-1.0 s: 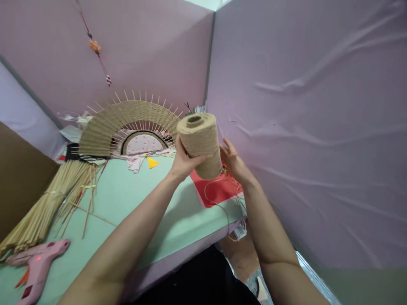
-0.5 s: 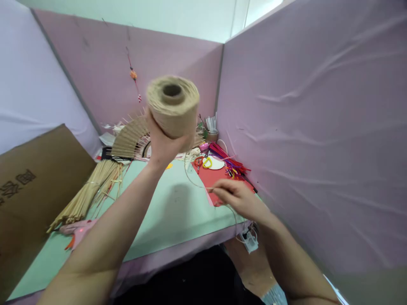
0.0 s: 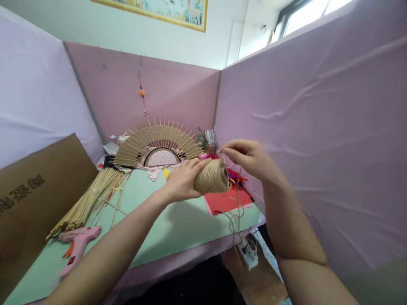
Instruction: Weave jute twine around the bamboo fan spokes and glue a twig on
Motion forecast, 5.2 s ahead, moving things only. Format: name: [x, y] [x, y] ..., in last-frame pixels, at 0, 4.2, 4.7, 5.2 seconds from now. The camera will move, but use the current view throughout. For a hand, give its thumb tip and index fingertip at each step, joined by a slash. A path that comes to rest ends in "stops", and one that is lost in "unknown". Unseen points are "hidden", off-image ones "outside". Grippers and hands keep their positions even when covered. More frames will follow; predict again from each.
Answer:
spool of jute twine: [211, 176] outside hidden hidden
left hand: [204, 194]/[214, 164] [233, 232]/[236, 227] [227, 214]/[230, 214] [219, 183]/[222, 180]
right hand: [224, 152]/[221, 157] outside unknown

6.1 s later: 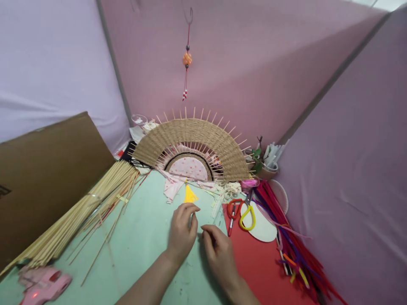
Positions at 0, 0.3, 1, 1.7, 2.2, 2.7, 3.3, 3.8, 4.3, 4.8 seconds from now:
forked brown twig: [261, 148] [261, 148] [261, 148] [229, 208] [201, 214] [202, 216] [217, 229] [217, 235] [214, 233] [222, 239]
sprig of green leaves: [257, 159] [257, 159] [270, 149] [268, 188] [218, 210] [233, 208] [255, 197] [255, 194] [254, 197] [253, 200]
left hand: [192, 214]/[199, 210] [193, 213]/[199, 209] [193, 211]/[200, 208] [196, 217]/[215, 222] [201, 235]/[201, 241] [198, 237]/[201, 240] [210, 255]/[213, 262] [211, 257]/[214, 267] [210, 255]/[212, 265] [216, 262]/[219, 273]
right hand: [206, 232]/[200, 230] [206, 231]/[199, 228] [281, 142]/[273, 145] [274, 195]/[270, 199] [210, 225]/[210, 235] [249, 246]/[253, 244] [242, 209]/[244, 219] [246, 209]/[256, 216] unknown

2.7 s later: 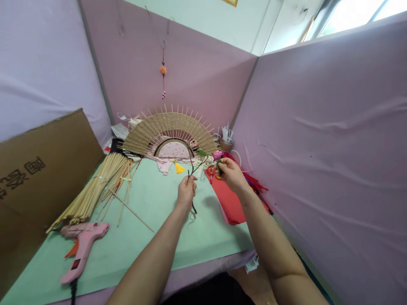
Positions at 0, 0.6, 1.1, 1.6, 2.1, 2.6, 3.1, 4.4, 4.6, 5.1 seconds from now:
forked brown twig: [192, 174] [203, 177] [203, 182] [202, 183] [207, 185] [204, 186] [193, 178] [198, 183] [189, 181] [191, 178]
sprig of green leaves: [210, 159] [221, 153] [220, 152] [221, 156] [221, 160] [218, 143] [237, 157] hidden hidden hidden
left hand: [193, 175]/[195, 179] [202, 181]/[205, 185] [203, 185]/[206, 191] [202, 185]/[204, 191] [206, 189]/[209, 194] [204, 189]/[207, 195] [195, 180]/[200, 184] [198, 182]/[201, 183] [191, 180]/[192, 181] [190, 178]/[193, 179]
right hand: [219, 160]/[221, 163] [214, 152]/[216, 159] [216, 155]/[222, 158] unknown

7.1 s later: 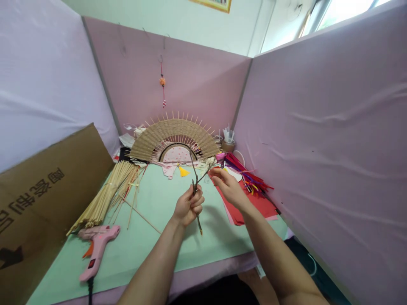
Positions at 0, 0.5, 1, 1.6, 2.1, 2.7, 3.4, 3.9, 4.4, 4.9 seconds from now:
forked brown twig: [196, 182] [186, 179] [194, 176] [190, 130] [187, 130] [186, 131] [192, 131] [208, 125] [203, 118] [222, 108]
jute-woven bamboo fan with tassel: [176, 141] [176, 141] [176, 141] [176, 141] [176, 141] [176, 141] [176, 141] [176, 141] [176, 140] [185, 135]
left hand: [194, 183]/[200, 189] [185, 182]/[189, 183] [201, 176]/[199, 178] [175, 153]/[176, 155] [172, 139]/[167, 138] [177, 131]/[178, 132] [181, 130]/[182, 132] [162, 157]/[156, 157] unknown
right hand: [214, 177]/[211, 175] [237, 199]/[232, 204] [204, 190]/[203, 187] [199, 135]/[197, 138] [197, 133]/[196, 134] [197, 134]/[195, 136] [206, 143]/[203, 141] [213, 139]/[213, 139] [207, 134]/[208, 135] [225, 132]/[227, 133]

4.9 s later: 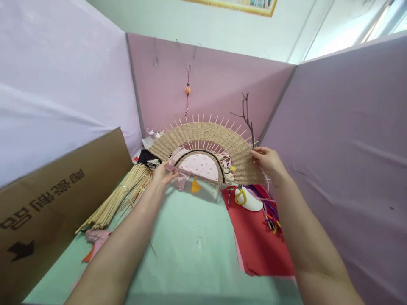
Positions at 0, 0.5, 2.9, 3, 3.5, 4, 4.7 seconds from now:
forked brown twig: [248, 123] [249, 163] [244, 191] [257, 203] [246, 217] [217, 236] [236, 223]
jute-woven bamboo fan with tassel: [202, 147] [205, 201] [198, 221] [198, 221] [198, 221] [200, 207] [208, 229]
left hand: [170, 162]/[169, 162] [169, 231]/[170, 216] [167, 281]/[167, 265] [169, 282]/[169, 266] [170, 278]/[171, 267] [203, 278]/[187, 233] [208, 304]/[207, 269]
right hand: [248, 151]/[251, 152] [269, 209]/[272, 207] [259, 221]/[263, 226] [273, 238]/[275, 243] [262, 264]/[264, 268] [237, 270]/[234, 273] [254, 267]/[253, 273]

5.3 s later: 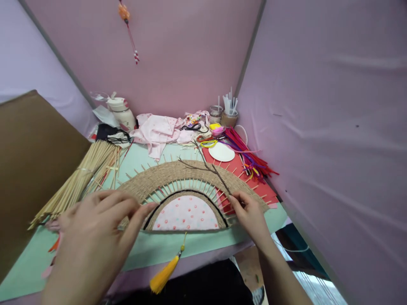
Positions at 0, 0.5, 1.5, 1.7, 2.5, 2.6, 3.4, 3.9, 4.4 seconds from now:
forked brown twig: [211, 170] [214, 169] [226, 176] [227, 173] [222, 178] stops
left hand: [154, 207]/[143, 219] [213, 167]/[214, 168] [220, 182]/[222, 182] [210, 170]/[214, 165] [198, 169]/[203, 163] [195, 169]/[198, 159] [207, 170]/[200, 172] stops
right hand: [229, 195]/[229, 202] [234, 185]/[232, 194] [246, 194]/[242, 195] [249, 198]/[246, 199] [248, 201]/[245, 204] [248, 201]/[245, 204] [247, 201]/[246, 204] [248, 200]/[246, 202] [248, 196]/[245, 199]

